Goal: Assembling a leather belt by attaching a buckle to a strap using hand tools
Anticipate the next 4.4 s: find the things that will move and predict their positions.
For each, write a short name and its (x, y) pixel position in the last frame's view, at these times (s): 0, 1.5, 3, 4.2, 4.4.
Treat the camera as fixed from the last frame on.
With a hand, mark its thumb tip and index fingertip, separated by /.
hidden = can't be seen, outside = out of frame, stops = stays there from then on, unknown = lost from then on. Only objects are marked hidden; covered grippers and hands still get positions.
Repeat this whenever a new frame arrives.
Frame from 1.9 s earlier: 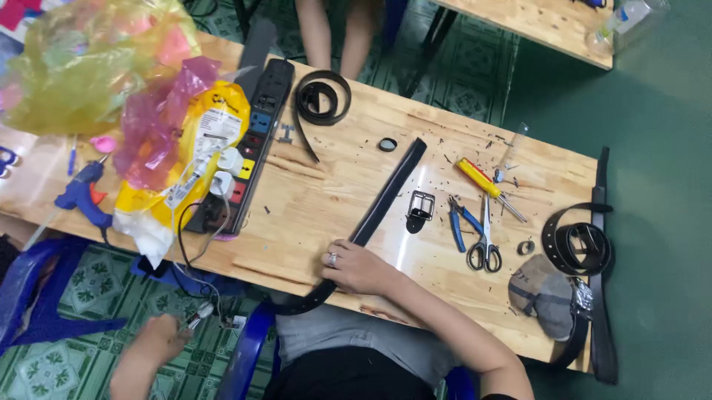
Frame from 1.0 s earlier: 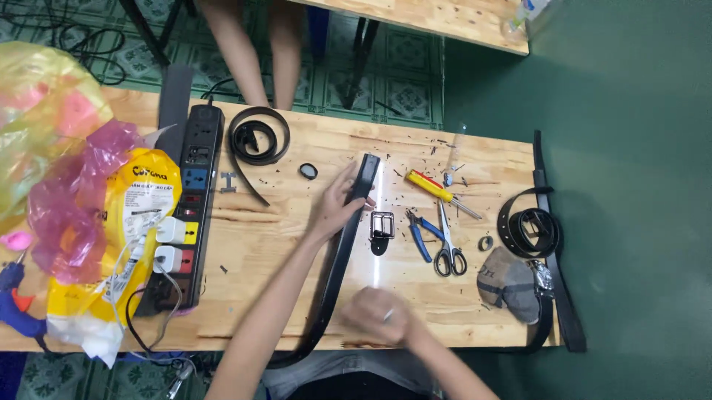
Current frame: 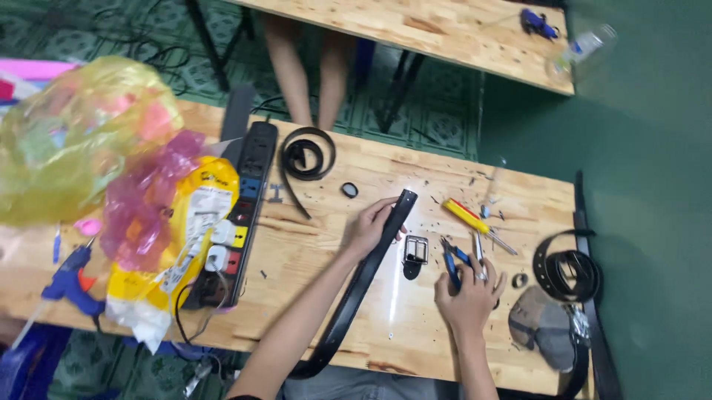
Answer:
black-handled scissors: (479, 256) (484, 275) (438, 242) stops
left hand: (388, 208)/(400, 199) (403, 224)/(404, 199) (400, 217)/(404, 204) stops
right hand: (444, 277)/(456, 270) (483, 294)/(502, 302) (439, 262)/(449, 257) stops

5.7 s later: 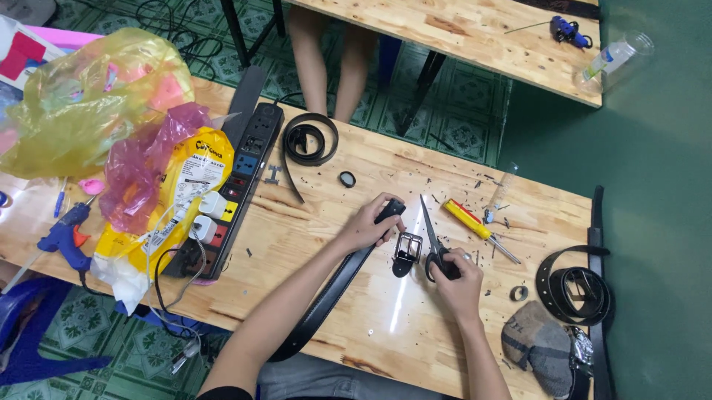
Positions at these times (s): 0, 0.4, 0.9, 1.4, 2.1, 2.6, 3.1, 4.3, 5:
black-handled scissors: (435, 243) (439, 243) (444, 243) (446, 243) (445, 244) (443, 244) (445, 246) (425, 252) (422, 256)
left hand: (397, 218)/(403, 204) (395, 217)/(399, 201) (403, 220)/(406, 227) (404, 230)/(402, 233) (407, 228)/(402, 238) (406, 219)/(405, 233) (406, 226)/(407, 231) (409, 233)/(414, 237) (409, 235)/(414, 239)
right hand: (432, 264)/(440, 260) (436, 262)/(445, 260) (441, 261)/(449, 259) (444, 259)/(452, 258) (443, 260)/(453, 260) (441, 257)/(453, 259) (439, 268)/(463, 259) (418, 278)/(446, 267) (418, 284)/(443, 271)

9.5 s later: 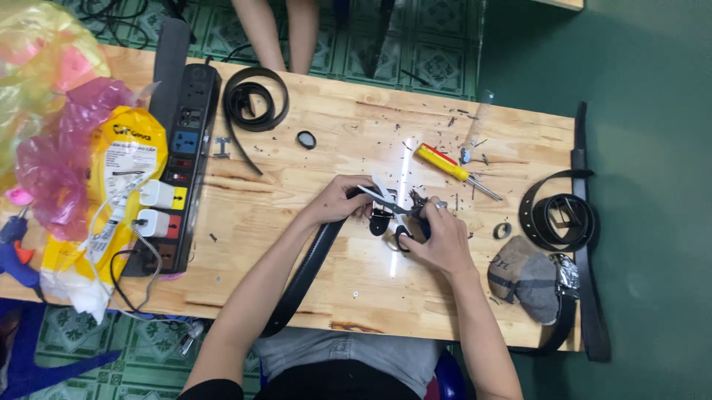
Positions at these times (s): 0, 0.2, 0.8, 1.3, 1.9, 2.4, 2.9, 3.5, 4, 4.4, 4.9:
black-handled scissors: (398, 210) (398, 209) (403, 201) (405, 197) (407, 195) (411, 196) (424, 193) (432, 193) (420, 198) stops
left hand: (379, 196)/(381, 201) (377, 193)/(381, 198) (374, 192)/(382, 190) (363, 184)/(378, 167) (362, 183)/(374, 174) (362, 185)/(364, 166) (370, 190)/(368, 198) (372, 190)/(373, 201) (372, 191)/(373, 201) (367, 182)/(374, 180) (367, 185)/(373, 179)
right hand: (402, 241)/(425, 221) (401, 238)/(422, 222) (404, 223)/(423, 220) (407, 220)/(426, 217) (410, 218)/(427, 216) (412, 217)/(429, 213) (423, 212)/(438, 209) (426, 207)/(435, 201) (417, 211)/(425, 204) (414, 211)/(425, 203) (426, 214)/(441, 211)

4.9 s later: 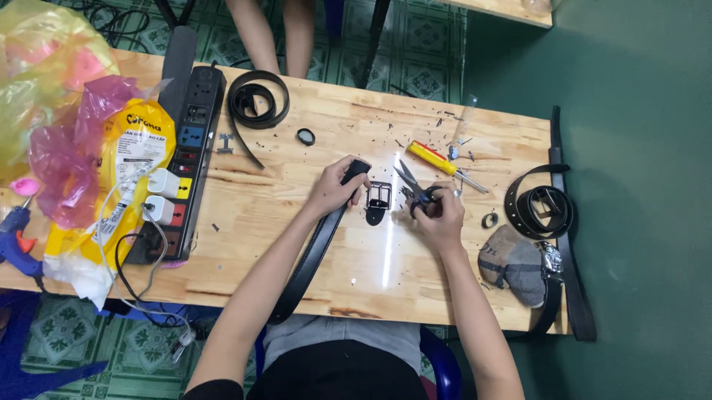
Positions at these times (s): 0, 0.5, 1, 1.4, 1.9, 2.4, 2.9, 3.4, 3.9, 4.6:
black-handled scissors: (417, 190) (409, 189) (408, 188) (396, 193) (394, 197) stops
left hand: (364, 175)/(370, 169) (366, 178)/(370, 176) (368, 180)/(373, 180) (371, 182)/(375, 182) (368, 182)/(377, 179) (373, 183)/(375, 188) (371, 185)/(374, 188) (372, 185)/(377, 185) (376, 185)/(377, 185) (376, 190)/(381, 188)
right hand: (420, 203)/(434, 199) (415, 204)/(432, 199) (410, 207)/(431, 198) (399, 218)/(418, 203) (399, 222)/(416, 203) (397, 224)/(416, 207) (396, 226)/(413, 207) (395, 224)/(414, 208) (398, 227)/(414, 210) (388, 231)/(413, 207)

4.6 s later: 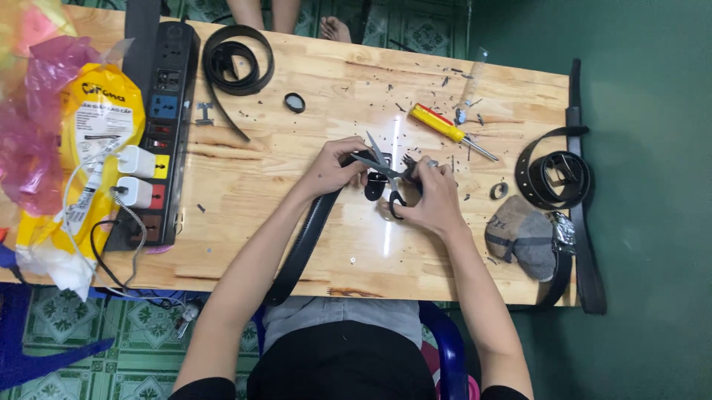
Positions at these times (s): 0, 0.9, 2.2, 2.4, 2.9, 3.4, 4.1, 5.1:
black-handled scissors: (392, 174) (391, 175) (398, 173) (398, 172) (399, 168) (403, 164) (396, 164) (387, 174)
left hand: (374, 162)/(379, 160) (374, 158)/(375, 159) (373, 157)/(373, 159) (374, 158)/(374, 159) (371, 152)/(373, 156) (359, 149)/(370, 141) (360, 151)/(365, 139) (351, 142)/(355, 146)
right hand: (388, 207)/(415, 180) (396, 202)/(418, 184) (401, 202)/(424, 183) (402, 199)/(425, 184) (405, 195)/(425, 182) (406, 188)/(427, 181) (402, 191)/(421, 181) (390, 199)/(409, 189)

